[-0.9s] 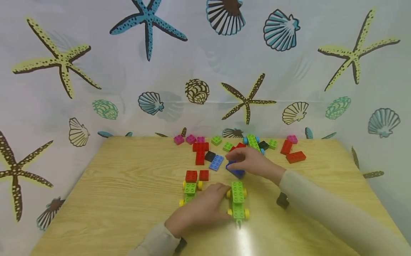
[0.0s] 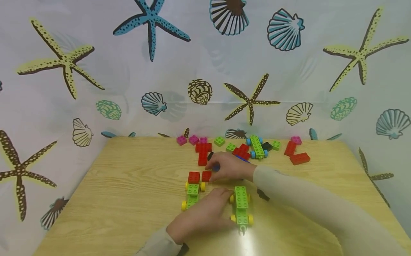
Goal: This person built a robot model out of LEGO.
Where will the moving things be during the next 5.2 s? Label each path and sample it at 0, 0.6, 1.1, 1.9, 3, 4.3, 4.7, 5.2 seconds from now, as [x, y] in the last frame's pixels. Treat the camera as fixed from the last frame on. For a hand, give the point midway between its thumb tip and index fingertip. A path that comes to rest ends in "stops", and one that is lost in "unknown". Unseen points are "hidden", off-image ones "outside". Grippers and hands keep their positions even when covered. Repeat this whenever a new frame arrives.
small square red brick: [207, 176] [208, 174] [220, 169] [240, 175] [242, 183] stops
right hand: [197, 170] [198, 168] [208, 164] [227, 170] [228, 176] stops

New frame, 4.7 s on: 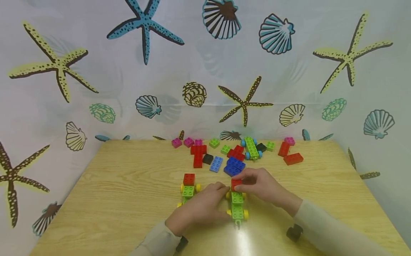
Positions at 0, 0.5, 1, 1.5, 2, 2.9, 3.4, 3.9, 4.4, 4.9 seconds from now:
green wheeled base with yellow wheels: [237, 204] [237, 204] [237, 204] [233, 203] [225, 200] [218, 197] stops
small square red brick: [236, 185] [236, 185] [236, 186] [231, 185] [225, 180] [215, 177] stops
light blue flat plate: [216, 164] [216, 164] [216, 164] [216, 164] [216, 164] [216, 164] [215, 164] [216, 163] [216, 163] [229, 166]
left hand: [219, 195] [219, 195] [218, 195] [215, 195] [210, 195] [203, 181] [203, 179] [202, 178] [202, 178] [204, 182]
right hand: [221, 177] [221, 177] [225, 182] [222, 193] [216, 189] [210, 165] [204, 158] [204, 160] [204, 159] [217, 161]

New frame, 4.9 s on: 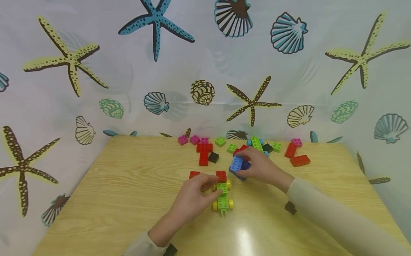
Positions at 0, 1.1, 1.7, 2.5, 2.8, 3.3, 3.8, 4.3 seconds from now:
green wheeled base with yellow wheels: [222, 196] [222, 190] [221, 190] [216, 185] stops
light blue flat plate: [236, 165] [253, 203] [256, 208] [250, 202] stops
left hand: [209, 180] [234, 196] [237, 196] [230, 191] stops
right hand: [222, 160] [242, 197] [246, 200] [243, 193] [243, 194] [242, 195] [243, 194] [251, 178]

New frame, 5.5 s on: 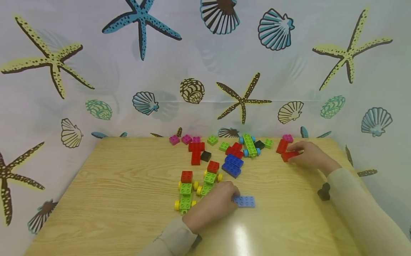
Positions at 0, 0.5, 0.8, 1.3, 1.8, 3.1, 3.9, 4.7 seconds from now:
long red brick: [290, 156] [291, 157] [289, 158] [284, 162] [271, 177] [255, 197] stops
right hand: [268, 152] [268, 155] [267, 156] [263, 160] [250, 173] [235, 192] [232, 191] [230, 191]

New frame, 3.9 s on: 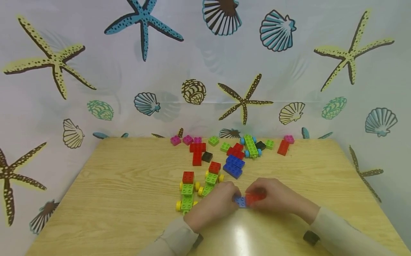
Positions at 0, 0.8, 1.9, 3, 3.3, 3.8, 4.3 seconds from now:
light blue flat plate: [243, 202] [243, 203] [262, 196] stops
long red brick: [256, 198] [256, 197] [274, 191] stops
dark blue brick: [232, 171] [232, 171] [232, 171] [237, 170] [238, 172] [241, 180] [239, 180]
left hand: [226, 194] [226, 195] [228, 191] [227, 165] [227, 167] [231, 172] [230, 169]
right hand: [233, 192] [232, 192] [249, 186] stops

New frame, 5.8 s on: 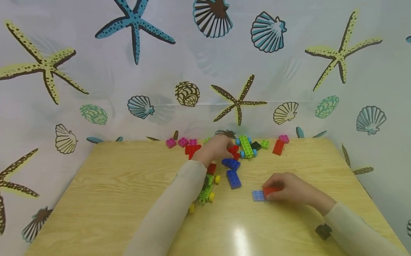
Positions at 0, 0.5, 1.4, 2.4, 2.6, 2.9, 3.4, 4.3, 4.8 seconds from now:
long red brick: [234, 154] [234, 153] [243, 162] [246, 168] [247, 168] [250, 164] [254, 171] [247, 192] [249, 197]
dark blue brick: [231, 164] [231, 164] [231, 169] stops
left hand: [220, 150] [220, 153] [228, 159] [228, 163] [229, 163] [231, 162] [236, 167] [230, 187] [230, 192]

